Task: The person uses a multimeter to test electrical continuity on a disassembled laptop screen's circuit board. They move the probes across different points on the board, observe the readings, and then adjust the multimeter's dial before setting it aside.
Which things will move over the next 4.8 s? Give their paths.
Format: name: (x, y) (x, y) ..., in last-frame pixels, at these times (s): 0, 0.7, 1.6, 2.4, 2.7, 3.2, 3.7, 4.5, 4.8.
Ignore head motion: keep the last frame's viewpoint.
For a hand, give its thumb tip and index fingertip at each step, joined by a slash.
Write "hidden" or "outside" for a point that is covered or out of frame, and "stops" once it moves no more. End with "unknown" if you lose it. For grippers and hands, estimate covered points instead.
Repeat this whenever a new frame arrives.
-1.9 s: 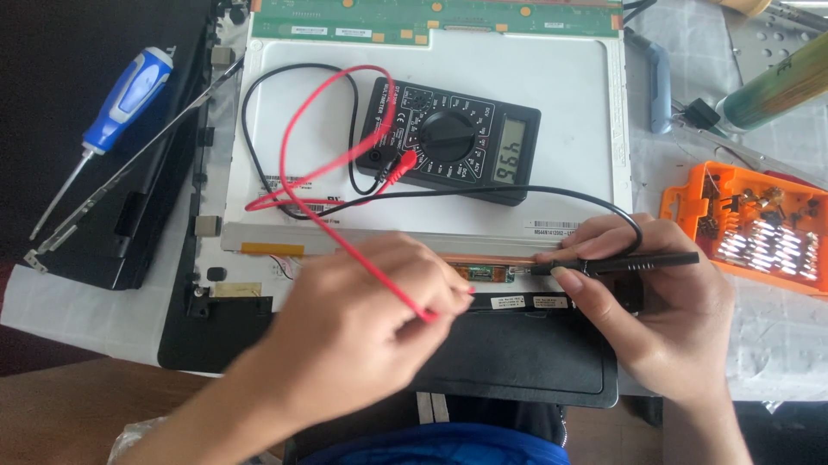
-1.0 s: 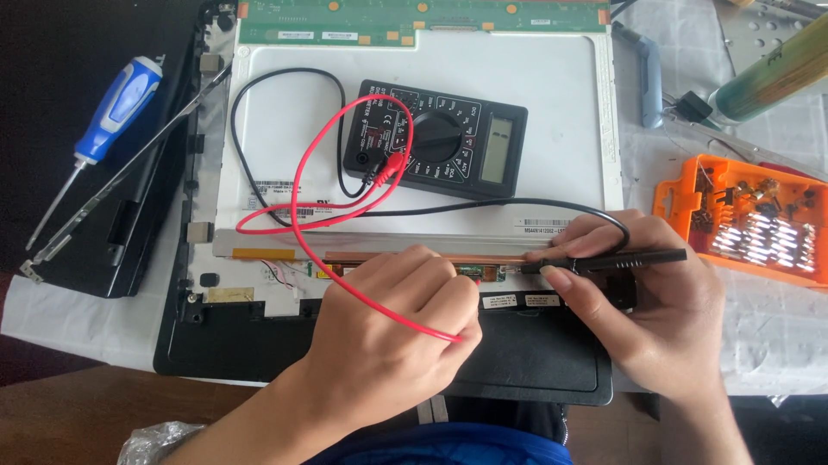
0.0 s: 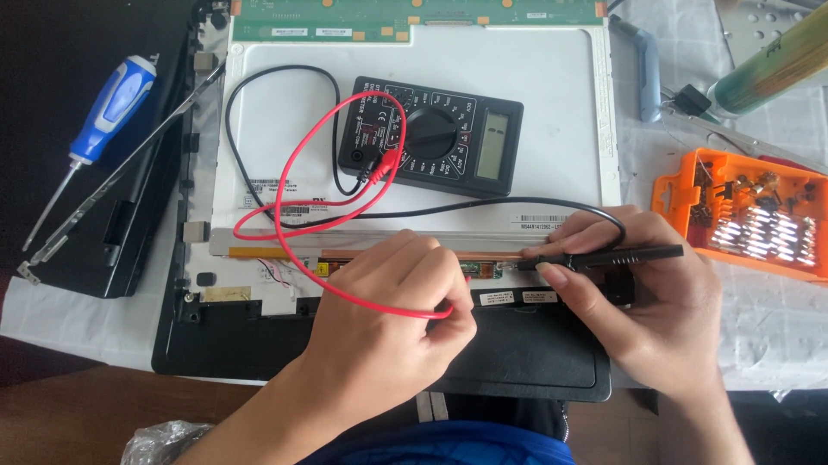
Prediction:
red multimeter test lead: (435, 314) (431, 307) (370, 261) (367, 253) (368, 254) (376, 262) (368, 269) stops
left hand: (439, 285)/(437, 308) (448, 289)/(444, 305) (388, 262)/(383, 262) (389, 260)/(383, 255) (387, 259)/(383, 260) (386, 266)/(396, 262) (379, 268)/(391, 276) stops

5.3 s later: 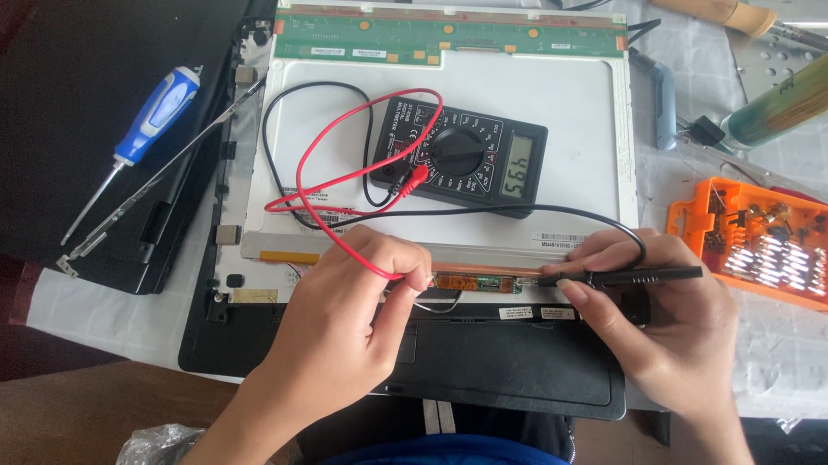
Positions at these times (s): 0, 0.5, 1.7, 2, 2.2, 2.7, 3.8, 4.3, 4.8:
red multimeter test lead: (393, 276) (393, 276) (397, 282) (397, 283) (397, 283) (387, 291) (386, 296) (388, 291) (391, 290)
left hand: (405, 278)/(413, 286) (409, 275)/(414, 284) (402, 279)/(415, 292) (401, 279)/(415, 292) (402, 278)/(414, 293) (415, 277)/(406, 309) (415, 288)/(403, 312) (414, 282)/(409, 299) (415, 283)/(414, 291)

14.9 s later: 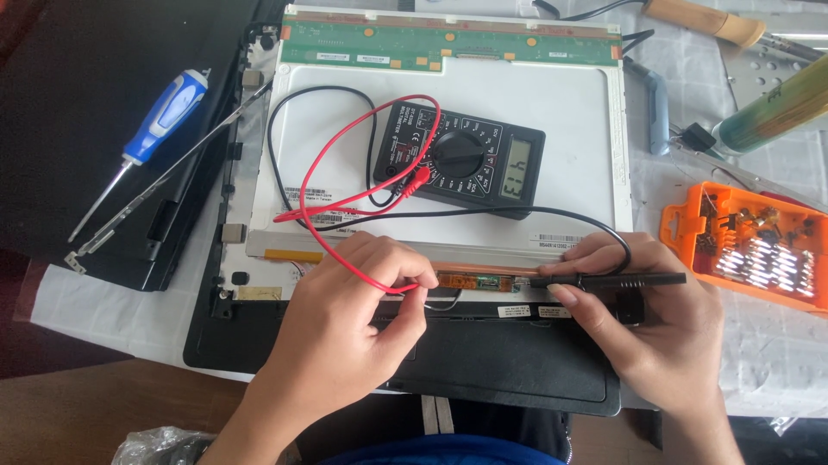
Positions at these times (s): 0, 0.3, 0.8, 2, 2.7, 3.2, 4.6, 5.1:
red multimeter test lead: (401, 289) (400, 290) (397, 292) (400, 286) (398, 288) (397, 289) (211, 260) (272, 272)
black multimeter probe: (609, 280) (609, 281) (605, 281) (602, 274) (599, 277) (599, 277) (645, 274) (654, 271)
left hand: (415, 287)/(423, 290) (415, 287)/(423, 290) (414, 288)/(420, 294) (419, 283)/(423, 287) (417, 283)/(421, 291) (415, 285)/(421, 291) (242, 264)/(204, 224) (304, 278)/(298, 251)
right hand: (562, 293)/(585, 273) (561, 292)/(583, 272) (559, 295)/(584, 274) (556, 289)/(575, 263) (554, 289)/(569, 263) (553, 291)/(569, 263) (610, 283)/(634, 261) (619, 284)/(642, 255)

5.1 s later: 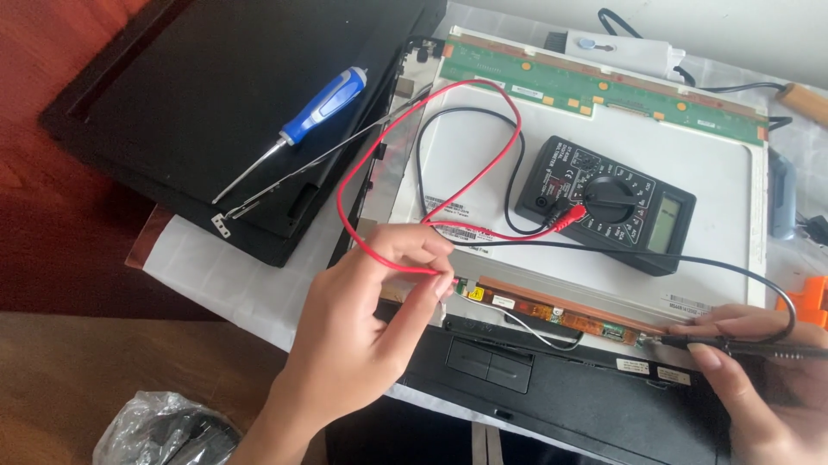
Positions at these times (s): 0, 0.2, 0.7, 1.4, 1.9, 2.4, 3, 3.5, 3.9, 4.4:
red multimeter test lead: (414, 270) (418, 270) (455, 283) (546, 293) (551, 305) (514, 314) (518, 323) (515, 322) (518, 313) (513, 318)
black multimeter probe: (745, 347) (745, 347) (745, 351) (734, 353) (729, 356) (729, 350) (733, 351) stops
left hand: (443, 282)/(441, 256) (445, 282)/(447, 259) (475, 286)/(481, 274) (501, 300)/(564, 307) (545, 300)/(565, 316) (539, 304)/(539, 326) (547, 310)/(531, 329) (546, 311)/(522, 333) (544, 311)/(531, 325) (545, 314)/(530, 326)
right hand: (704, 353)/(733, 329) (700, 353)/(728, 333) (692, 357)/(722, 332) (677, 358)/(708, 336) (669, 359)/(694, 335) (670, 355)/(697, 331) (673, 354)/(698, 329) (677, 350)/(707, 328) (677, 348)/(701, 329) (677, 347)/(685, 333)

